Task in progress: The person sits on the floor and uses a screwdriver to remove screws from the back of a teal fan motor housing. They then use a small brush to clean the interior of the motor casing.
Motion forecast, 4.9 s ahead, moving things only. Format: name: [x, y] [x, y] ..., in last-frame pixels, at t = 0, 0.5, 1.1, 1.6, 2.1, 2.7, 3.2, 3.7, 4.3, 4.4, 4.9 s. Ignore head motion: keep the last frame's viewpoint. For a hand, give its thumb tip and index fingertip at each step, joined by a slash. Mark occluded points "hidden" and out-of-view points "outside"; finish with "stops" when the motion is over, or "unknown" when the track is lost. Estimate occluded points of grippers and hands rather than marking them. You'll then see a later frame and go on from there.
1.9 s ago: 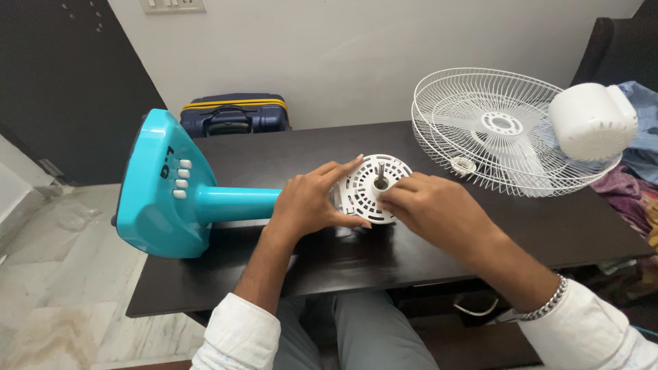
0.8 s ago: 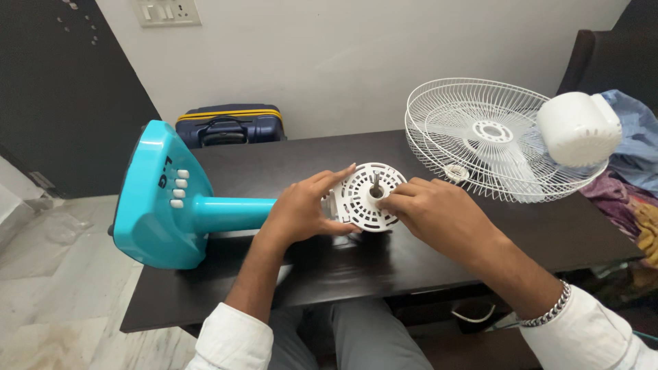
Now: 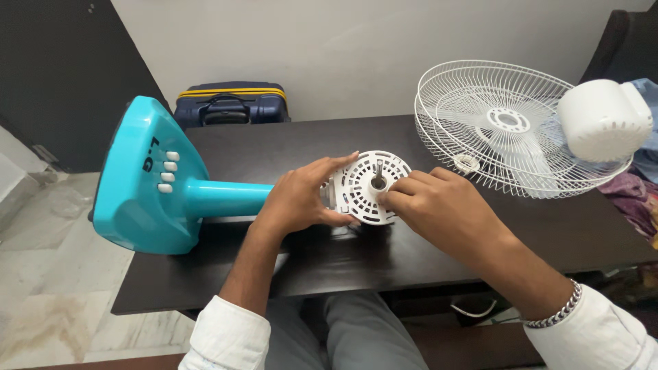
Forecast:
right hand: [397, 210]/[386, 202] [398, 204]/[387, 192] [396, 210]/[383, 199] [398, 206]/[381, 194] [393, 211]/[382, 200] [386, 217]/[384, 204] [383, 220]/[383, 208] [390, 211]/[385, 201] [388, 216]/[384, 202] stops

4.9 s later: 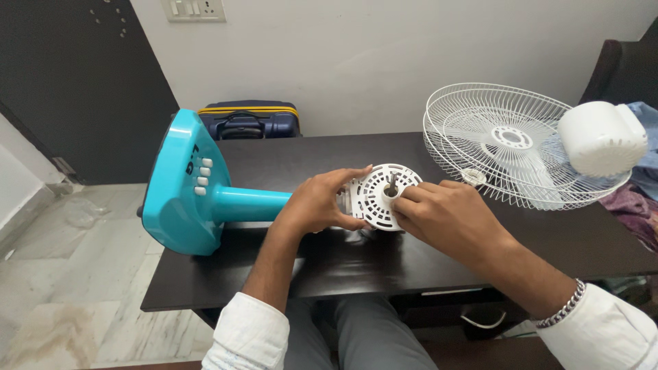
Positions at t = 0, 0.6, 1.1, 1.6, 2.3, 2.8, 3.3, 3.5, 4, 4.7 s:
right hand: [398, 219]/[403, 211] [397, 213]/[403, 207] [407, 209]/[405, 206] [401, 208]/[399, 205] [404, 207]/[400, 201] [405, 206]/[395, 199] [407, 204]/[397, 199] [409, 204]/[400, 200] [393, 211]/[390, 202] [396, 211]/[394, 202]

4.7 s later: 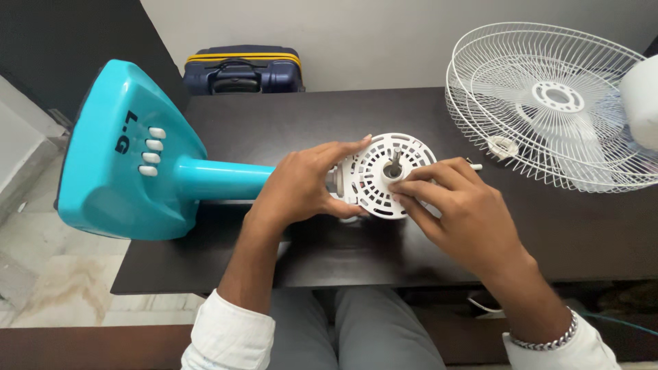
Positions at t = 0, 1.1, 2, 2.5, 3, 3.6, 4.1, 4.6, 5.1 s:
teal table fan body with white motor housing: [222, 181] [226, 183] [220, 195] [221, 190] [218, 192] [214, 195] stops
small dark screw: hidden hidden [462, 163] [462, 163] [462, 163] hidden hidden hidden [439, 162]
left hand: [360, 214]/[370, 139] [362, 223]/[370, 136] [374, 248]/[382, 151] [379, 246]/[386, 148] [370, 241]/[398, 147] [373, 238]/[395, 146] stops
right hand: [398, 201]/[396, 188] [431, 183]/[456, 157] [397, 217]/[413, 167] [399, 209]/[418, 154] [398, 205]/[420, 166] [430, 225]/[448, 154] [464, 161]/[462, 151] [462, 161]/[455, 163] [444, 170]/[445, 161]

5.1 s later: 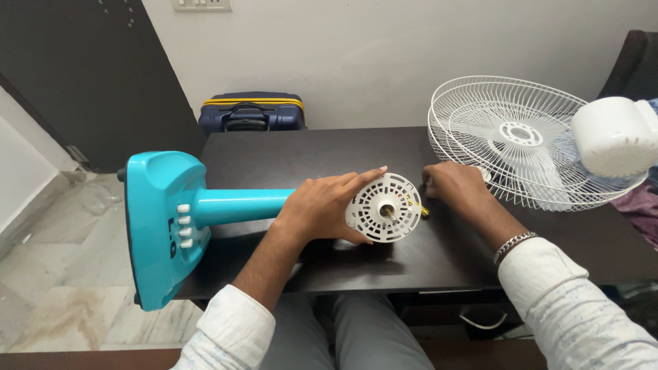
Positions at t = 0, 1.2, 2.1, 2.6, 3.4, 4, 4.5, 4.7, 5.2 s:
small dark screw: [424, 183] [385, 194] [387, 192] [385, 193] hidden hidden hidden hidden hidden
right hand: [428, 190]/[429, 183] [391, 204]/[388, 193] [391, 201]/[392, 191] [389, 201]/[389, 191] [389, 201]/[385, 185] [390, 200]/[385, 184] [389, 203]/[386, 190] stops

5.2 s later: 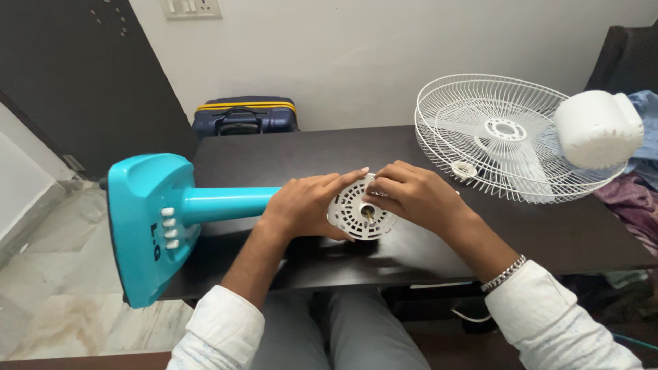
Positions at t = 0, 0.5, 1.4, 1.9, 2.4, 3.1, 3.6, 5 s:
right hand: [366, 202]/[372, 190] [369, 203]/[366, 187] [367, 207]/[374, 198] [382, 191]/[384, 177] [370, 250]/[370, 179] [373, 214]/[381, 182] [373, 215]/[381, 183] [375, 213]/[380, 170]

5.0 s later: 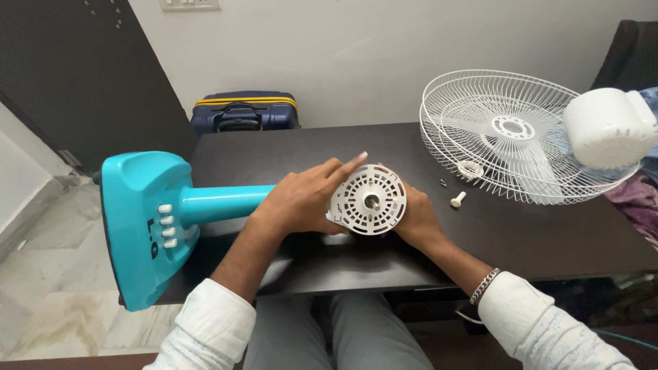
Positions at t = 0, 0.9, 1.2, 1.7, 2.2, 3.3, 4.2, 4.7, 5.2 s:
small metal screw: [443, 184] [443, 184] [443, 184] [443, 184] [433, 185] [397, 216] [387, 214] stops
left hand: [342, 233]/[364, 154] [325, 220]/[321, 187] [327, 218]/[320, 190] [328, 220]/[323, 189] [330, 220]/[323, 191] [324, 217]/[320, 190] stops
right hand: [377, 210]/[382, 166] [376, 214]/[389, 162] [374, 231]/[390, 163] [455, 191]/[449, 179] [440, 184]/[436, 184] [398, 225]/[401, 219] [389, 226]/[389, 216] stops

